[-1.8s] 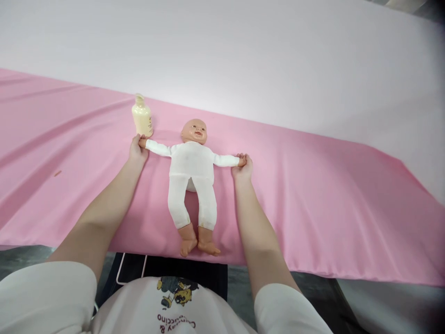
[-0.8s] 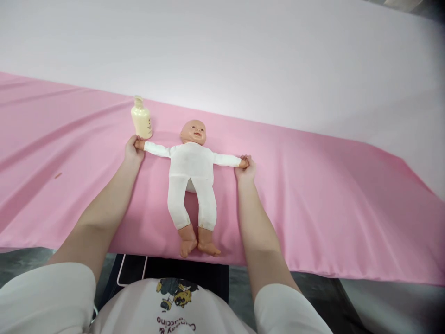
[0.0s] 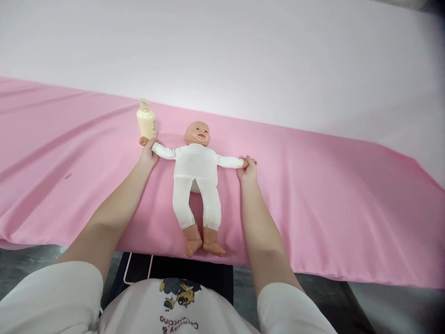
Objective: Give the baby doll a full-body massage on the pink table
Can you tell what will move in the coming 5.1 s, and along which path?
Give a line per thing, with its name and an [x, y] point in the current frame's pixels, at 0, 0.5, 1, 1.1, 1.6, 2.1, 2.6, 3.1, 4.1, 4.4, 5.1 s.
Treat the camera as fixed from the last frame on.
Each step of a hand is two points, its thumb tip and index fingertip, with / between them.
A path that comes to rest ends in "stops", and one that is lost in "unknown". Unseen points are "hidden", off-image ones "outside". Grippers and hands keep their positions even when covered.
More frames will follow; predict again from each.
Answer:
left hand: [156, 136]/[154, 140] [146, 134]/[145, 140] [148, 141]/[145, 140] [151, 139]/[143, 136] unknown
right hand: [245, 155]/[248, 159] [251, 162]/[250, 161] [229, 177]/[241, 165] [229, 177]/[241, 165] [201, 237]/[214, 207] [214, 225]/[229, 208] [201, 188]/[206, 171] [194, 230]/[199, 226] [192, 230]/[197, 206] [191, 228]/[194, 206] [193, 231]/[189, 209]

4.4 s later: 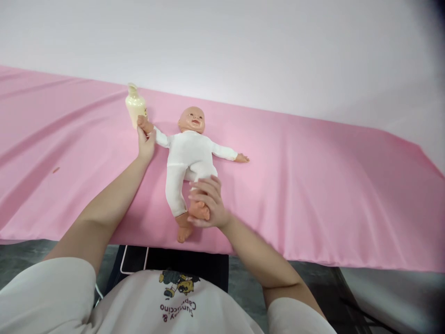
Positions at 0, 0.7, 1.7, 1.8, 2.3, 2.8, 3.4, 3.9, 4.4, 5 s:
right hand: [184, 220]/[186, 198] [185, 223]/[181, 201] [184, 232]/[181, 207] [183, 243]/[181, 218] [200, 192]/[199, 166] [188, 234]/[185, 214] [201, 191]/[197, 171] [198, 220]/[196, 207] [201, 189]/[215, 154] [207, 193]/[201, 166]

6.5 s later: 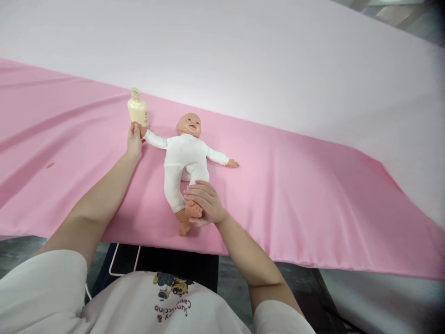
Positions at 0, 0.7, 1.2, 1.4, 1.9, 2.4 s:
left hand: [137, 122]/[142, 123] [179, 150]/[181, 142] [141, 135]/[137, 129] [141, 135]/[139, 131] [140, 137]/[144, 135] [158, 148]/[162, 139]
right hand: [186, 223]/[182, 199] [189, 201]/[187, 182] [187, 217]/[187, 213] [191, 218]/[189, 217] [187, 220]/[185, 218] [186, 227]/[184, 220]

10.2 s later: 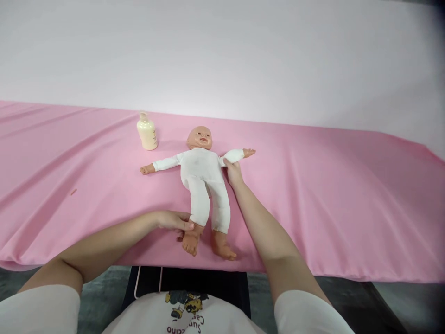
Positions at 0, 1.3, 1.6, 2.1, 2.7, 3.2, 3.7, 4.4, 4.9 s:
right hand: [223, 159]/[223, 157] [213, 166]/[209, 159] [225, 159]/[224, 157] [216, 162]/[216, 156] [212, 167]/[209, 160] [224, 160]/[224, 153] [221, 160]/[222, 153] [224, 159]/[224, 155] [212, 167]/[210, 158]

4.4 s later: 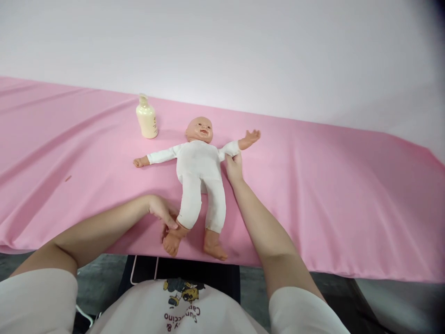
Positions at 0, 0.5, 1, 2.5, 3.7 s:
left hand: [174, 227]/[180, 239] [180, 198]/[193, 210] [175, 222]/[190, 224] [147, 147]/[154, 147] [146, 147]/[148, 146]
right hand: [226, 152]/[226, 148] [213, 159]/[212, 150] [254, 148]/[253, 146] [256, 153]/[259, 151] [224, 158]/[222, 155]

